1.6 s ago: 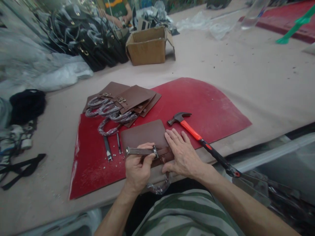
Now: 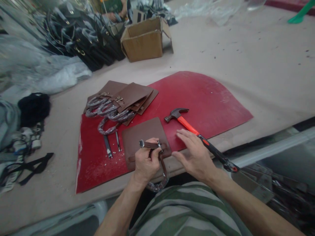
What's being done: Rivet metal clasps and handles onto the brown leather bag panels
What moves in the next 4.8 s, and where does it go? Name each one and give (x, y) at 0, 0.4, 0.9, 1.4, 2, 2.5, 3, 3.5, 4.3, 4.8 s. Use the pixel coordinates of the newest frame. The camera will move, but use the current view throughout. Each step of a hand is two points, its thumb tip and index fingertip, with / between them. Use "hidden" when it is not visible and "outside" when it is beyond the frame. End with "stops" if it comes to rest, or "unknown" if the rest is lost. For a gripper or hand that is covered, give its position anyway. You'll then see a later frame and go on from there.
claw hammer with orange and black handle: (200, 136) (200, 134) (210, 134) (205, 130) (201, 127) (204, 128) stops
two-pronged steel punch: (151, 145) (156, 143) (158, 142) (158, 140) (157, 143) (138, 138) (90, 165) (104, 160) (107, 161) (107, 157)
left hand: (157, 147)/(159, 143) (160, 147)/(163, 143) (161, 147)/(164, 145) (161, 148)/(165, 147) (161, 148)/(163, 146) (149, 140)/(151, 138) (108, 162)/(110, 157) (118, 158)/(120, 154) (122, 160)/(124, 156) (122, 158)/(124, 155)
right hand: (175, 151)/(176, 133) (197, 137)/(197, 132) (196, 127)/(203, 140) unknown

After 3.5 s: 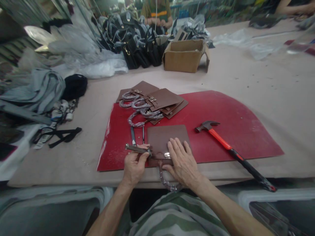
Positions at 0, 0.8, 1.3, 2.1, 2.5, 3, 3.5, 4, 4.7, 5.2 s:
claw hammer with orange and black handle: (230, 150) (230, 150) (230, 150) (230, 150) (230, 150) (228, 154) (269, 182) (223, 151) (228, 153) (228, 153)
two-pronged steel punch: (139, 149) (141, 152) (142, 149) (148, 152) (150, 152) (152, 150) (155, 149) (154, 149) (133, 143) (120, 139)
left hand: (146, 152)/(148, 149) (149, 154)/(151, 152) (150, 152)/(152, 151) (152, 156)/(155, 153) (153, 155)/(155, 153) (153, 155)/(157, 151) stops
right hand: (164, 164)/(168, 143) (164, 164)/(168, 143) (163, 164)/(167, 144) (197, 145)/(198, 133) (224, 146)/(227, 146) (221, 146)/(227, 161) (217, 160)/(215, 165) (216, 147)/(221, 155) (178, 156)/(176, 152) (182, 156)/(180, 156)

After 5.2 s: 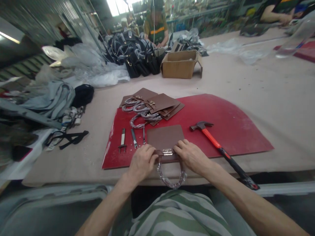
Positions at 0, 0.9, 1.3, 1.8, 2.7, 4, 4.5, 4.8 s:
flat dark metal punch: (134, 138) (134, 138) (134, 138) (136, 138) (157, 147) (159, 149) (160, 148) (162, 148)
left hand: (153, 153)/(153, 153) (151, 162)/(160, 159) (136, 142)/(136, 142) (138, 138)/(136, 140) (159, 150)/(159, 146) (162, 151)/(164, 149) stops
right hand: (179, 153)/(177, 153) (184, 154)/(177, 155) (171, 157)/(167, 146) (171, 160)/(167, 147) (170, 159)/(170, 143) (170, 160)/(170, 144) (178, 153)/(179, 139) (215, 146)/(219, 144)

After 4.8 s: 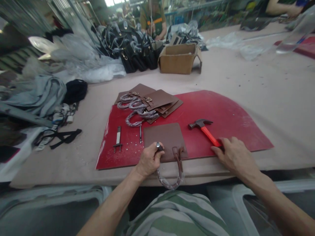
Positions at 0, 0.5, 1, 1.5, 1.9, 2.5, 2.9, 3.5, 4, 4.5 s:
claw hammer with orange and black handle: (220, 146) (217, 147) (239, 169) (210, 146) (209, 149) (209, 149) (209, 149) (209, 149) (212, 148) (230, 144)
flat dark metal punch: (159, 147) (159, 147) (160, 146) (159, 148) (160, 150) (159, 153) (160, 148) (164, 146) stops
right hand: (215, 144)/(219, 142) (211, 138)/(216, 152) (218, 154)/(221, 165) (206, 142)/(208, 148) (170, 156)/(170, 140) (170, 157)/(171, 141) (170, 158)/(171, 141) (170, 158)/(170, 142) (211, 148)/(212, 148) (216, 141)/(222, 153)

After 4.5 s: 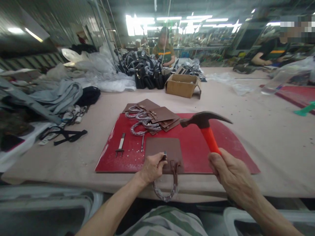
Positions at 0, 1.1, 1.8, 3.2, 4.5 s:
claw hammer with orange and black handle: (219, 161) (209, 161) (209, 161) (209, 161) (208, 166)
flat dark metal punch: (164, 157) (164, 158) (132, 144) (133, 147) (133, 147)
thin round metal punch: (142, 143) (142, 143) (142, 143) (160, 155) (164, 158)
left hand: (164, 161)/(166, 161) (164, 162)/(166, 161) (130, 146)/(129, 145) (160, 153)/(161, 154) (163, 160)/(166, 161)
right hand: (207, 156)/(212, 167) (186, 156)/(188, 147) (166, 168)/(168, 152) (166, 169)/(168, 153) (207, 166)/(210, 167)

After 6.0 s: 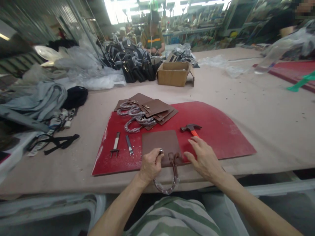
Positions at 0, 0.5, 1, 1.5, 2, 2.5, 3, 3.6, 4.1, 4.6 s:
flat dark metal punch: (129, 145) (129, 145) (129, 145) (129, 145) (129, 145) (129, 145) (129, 145) (129, 145) (126, 152) (124, 154)
thin round metal punch: (161, 151) (143, 145) (122, 146) (130, 151) (123, 148) (119, 148) (121, 142) (122, 141) (120, 146) (118, 147)
left hand: (161, 154)/(163, 155) (146, 144)/(147, 145) (120, 146)/(118, 144) (141, 158)/(140, 157) (132, 151)/(131, 150) (126, 152)/(127, 149) (124, 146)/(122, 144) (126, 147)/(124, 150) (128, 150)/(125, 156) (126, 150)/(125, 156)
right hand: (187, 151)/(188, 142) (169, 164)/(170, 147) (169, 164)/(170, 147) (168, 164)/(172, 146) stops

